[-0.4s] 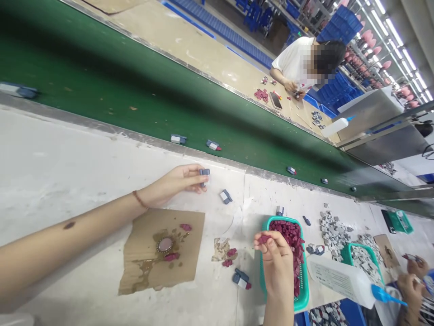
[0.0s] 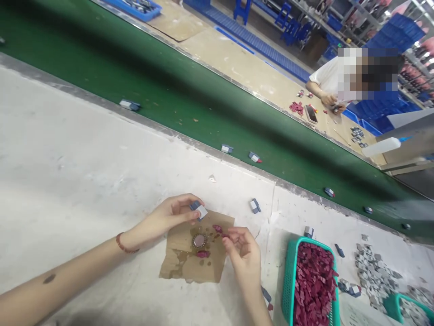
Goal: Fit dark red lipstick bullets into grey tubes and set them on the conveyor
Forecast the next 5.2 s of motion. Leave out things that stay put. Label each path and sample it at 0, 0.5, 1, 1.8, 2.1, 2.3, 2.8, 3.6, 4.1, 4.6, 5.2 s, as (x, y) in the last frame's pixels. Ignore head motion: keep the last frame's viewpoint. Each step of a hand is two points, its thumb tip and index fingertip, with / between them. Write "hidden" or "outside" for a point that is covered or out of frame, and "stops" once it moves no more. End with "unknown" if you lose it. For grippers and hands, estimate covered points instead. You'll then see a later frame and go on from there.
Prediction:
grey and navy tube: (199, 209) (189, 214) (189, 212) (194, 227) (198, 231) (228, 220) (248, 195) (274, 163) stops
grey and navy tube: (227, 149) (227, 149) (227, 149) (227, 149) (227, 149) (227, 149) (227, 149) (309, 187) (230, 191) (198, 209) (202, 221)
dark red lipstick bullet: (224, 235) (192, 238) (190, 237) (201, 225) (208, 230) (236, 224) (255, 198) (279, 166) stops
dark red lipstick bullet: hidden hidden hidden hidden hidden hidden hidden (300, 257) (221, 240) (198, 237) (216, 223)
left hand: (207, 213)/(203, 208) (197, 220)/(198, 211) (194, 219)/(200, 214) (195, 233)/(202, 229) (197, 234)/(204, 233) (221, 219)/(225, 216) (260, 161)/(261, 155) (299, 186)/(298, 179) (233, 193)/(226, 185) (205, 214)/(205, 206) (208, 230)/(206, 225)
right hand: (225, 237)/(224, 233) (203, 242)/(193, 242) (202, 241)/(193, 246) (210, 231)/(203, 234) (212, 234)/(204, 235) (235, 241)/(231, 227) (309, 258)/(307, 254) (297, 255)/(293, 249) (221, 242)/(216, 241) (204, 242)/(191, 245) (220, 227)/(219, 228)

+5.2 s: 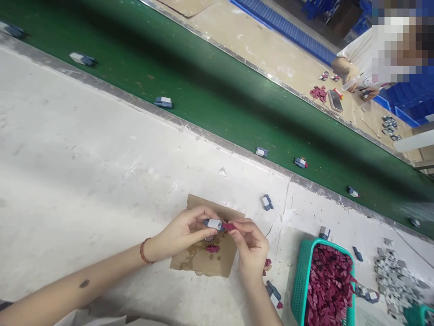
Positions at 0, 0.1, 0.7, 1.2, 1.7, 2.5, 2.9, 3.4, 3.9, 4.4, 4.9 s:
grey and navy tube: (214, 224) (214, 225) (218, 232) (268, 152) (297, 160) stops
grey and navy tube: (262, 151) (262, 151) (262, 151) (262, 151) (262, 151) (298, 182) (211, 208) (200, 219) (201, 216) (204, 226) (205, 235)
dark red lipstick bullet: (229, 226) (228, 226) (235, 236) (288, 160) (303, 160) stops
dark red lipstick bullet: hidden hidden hidden hidden hidden (318, 283) (233, 247) (204, 237) (204, 235) (214, 227) (213, 234)
left hand: (219, 229)/(217, 223) (219, 231)/(217, 226) (223, 236)/(223, 233) (261, 149)/(257, 147) (289, 168)/(290, 168) (288, 188)/(285, 182) (216, 210)/(215, 198) (206, 224)/(200, 215) (203, 220)/(211, 213) (204, 230)/(217, 224) (203, 234)/(216, 230)
right hand: (232, 227)/(231, 228) (231, 228)/(229, 228) (235, 236)/(227, 234) (330, 274)/(319, 264) (329, 269)/(323, 270) (305, 265)/(294, 262) (225, 236)/(227, 238) (208, 234)/(206, 248) (212, 230)/(212, 247) (225, 220)/(228, 234) (215, 225)/(216, 238)

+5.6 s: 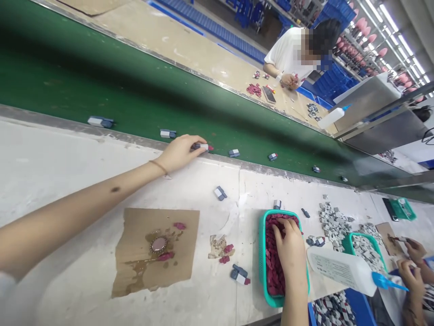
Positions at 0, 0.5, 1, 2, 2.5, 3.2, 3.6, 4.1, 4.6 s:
grey and navy tube: (201, 147) (221, 140) stops
grey and navy tube: (234, 153) (246, 158) (211, 173) (145, 216) (149, 227) (143, 230) (157, 184) (218, 144) (218, 144)
grey and navy tube: (100, 121) (100, 121) (100, 121) (100, 121) (100, 121) (100, 121) (100, 121) (100, 121) (228, 172)
dark red lipstick bullet: (211, 148) (228, 141) stops
dark red lipstick bullet: hidden (281, 225) (244, 225) (131, 237) (142, 227) (140, 227) (168, 189) (203, 164) (223, 149)
left hand: (205, 147)/(206, 147) (246, 159)/(251, 153) (216, 170)/(211, 174) (140, 214)/(144, 203) (139, 220)/(146, 214) (146, 229)/(143, 229) (170, 182)/(168, 180) (208, 150)/(211, 141) (232, 174)/(231, 174)
right hand: (277, 224)/(274, 222) (278, 227)/(280, 226) (242, 231)/(244, 226) (157, 241)/(143, 244) (167, 230)/(163, 231) (164, 232)/(155, 234) (200, 224)/(192, 217) (282, 243)/(277, 234) (278, 240)/(274, 236)

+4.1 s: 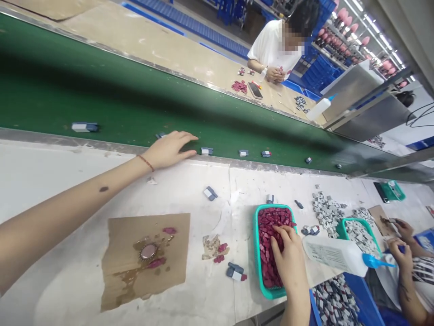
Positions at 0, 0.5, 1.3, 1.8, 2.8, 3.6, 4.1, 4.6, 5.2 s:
grey and navy tube: (243, 153) (243, 153) (248, 157) (148, 199) (161, 233) (149, 211) (164, 176) (180, 137) (180, 137)
grey and navy tube: (207, 151) (216, 170) (218, 184) stops
grey and navy tube: (85, 127) (85, 127) (85, 127) (85, 127) (85, 127) (85, 127) (85, 127) (218, 148) (159, 215)
dark red lipstick bullet: (212, 165) (251, 154) stops
dark red lipstick bullet: hidden hidden (269, 233) (180, 236) (183, 228) (174, 212) hidden hidden (251, 151)
dark red lipstick bullet: hidden hidden hidden hidden hidden hidden hidden (253, 216) (107, 246)
left hand: (194, 150)/(196, 140) (220, 172)/(220, 172) (257, 163)/(259, 159) (103, 210)/(114, 199) (130, 231)/(144, 225) (149, 208)/(156, 204) (199, 143)/(199, 138) (206, 149)/(213, 147) (114, 213)/(123, 213)
right hand: (274, 235)/(270, 227) (271, 233)/(267, 230) (278, 232)/(272, 230) (148, 245)/(143, 257) (138, 219)/(138, 224) (179, 228)/(172, 221) (270, 218)/(267, 218) (255, 224)/(255, 216) (138, 241)/(150, 251)

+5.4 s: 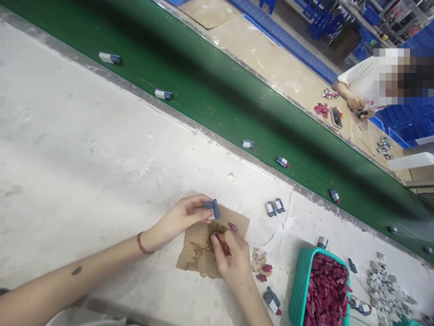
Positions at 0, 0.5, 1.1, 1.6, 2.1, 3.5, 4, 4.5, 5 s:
grey and navy tube: (212, 209) (216, 221) (216, 229) (242, 183) hidden (350, 205) stops
grey and navy tube: (248, 144) (248, 144) (248, 144) (248, 144) (248, 144) (214, 222) (219, 237) (223, 241) (266, 193)
dark red lipstick bullet: (215, 235) (232, 235) (224, 236) (269, 200) hidden (355, 211) stops
dark red lipstick bullet: hidden hidden hidden hidden hidden (216, 240) (234, 240) (237, 244) (284, 202)
left hand: (219, 213)/(216, 208) (220, 224)/(220, 216) (223, 234)/(222, 225) (262, 194)/(257, 187) (283, 171)/(285, 164) (219, 233)/(216, 221) (220, 242)/(219, 236) (218, 245)/(217, 240) (260, 193)/(255, 187)
right hand: (217, 237)/(218, 254) (238, 235)/(238, 243) (229, 233)/(227, 244) (304, 266)/(295, 260) (316, 273)/(310, 270) (218, 239)/(210, 250) (237, 229)/(231, 240) (227, 233)/(221, 243) (324, 273)/(316, 266)

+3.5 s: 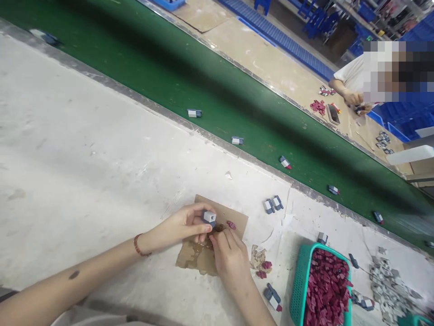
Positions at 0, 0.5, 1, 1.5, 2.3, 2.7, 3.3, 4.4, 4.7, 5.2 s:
grey and navy tube: (210, 217) (211, 232) (209, 235) (245, 182) (279, 177) (304, 173) stops
grey and navy tube: (237, 140) (237, 140) (237, 140) (237, 140) (281, 169) (272, 180) (215, 216) (208, 223) (208, 227) (207, 229)
dark red lipstick bullet: (212, 235) (228, 233) (231, 237) (277, 196) (300, 181) (310, 174) stops
dark red lipstick bullet: hidden hidden hidden hidden hidden hidden (311, 265) (228, 233) (223, 230) (217, 232)
left hand: (216, 230)/(214, 218) (217, 238)/(217, 233) (216, 242)/(215, 237) (256, 189)/(251, 184) (281, 172)/(283, 170) (277, 188)/(271, 180) (223, 223)/(221, 208) (213, 230)/(211, 220) (214, 235)/(211, 225) (218, 235)/(211, 227)
right hand: (215, 236)/(209, 247) (233, 225)/(229, 236) (223, 229)/(219, 239) (323, 268)/(315, 261) (320, 263)/(311, 263) (317, 268)/(308, 263) (313, 269)/(309, 263) (228, 233)/(226, 235) (225, 232)/(223, 233) (220, 234)/(213, 236)

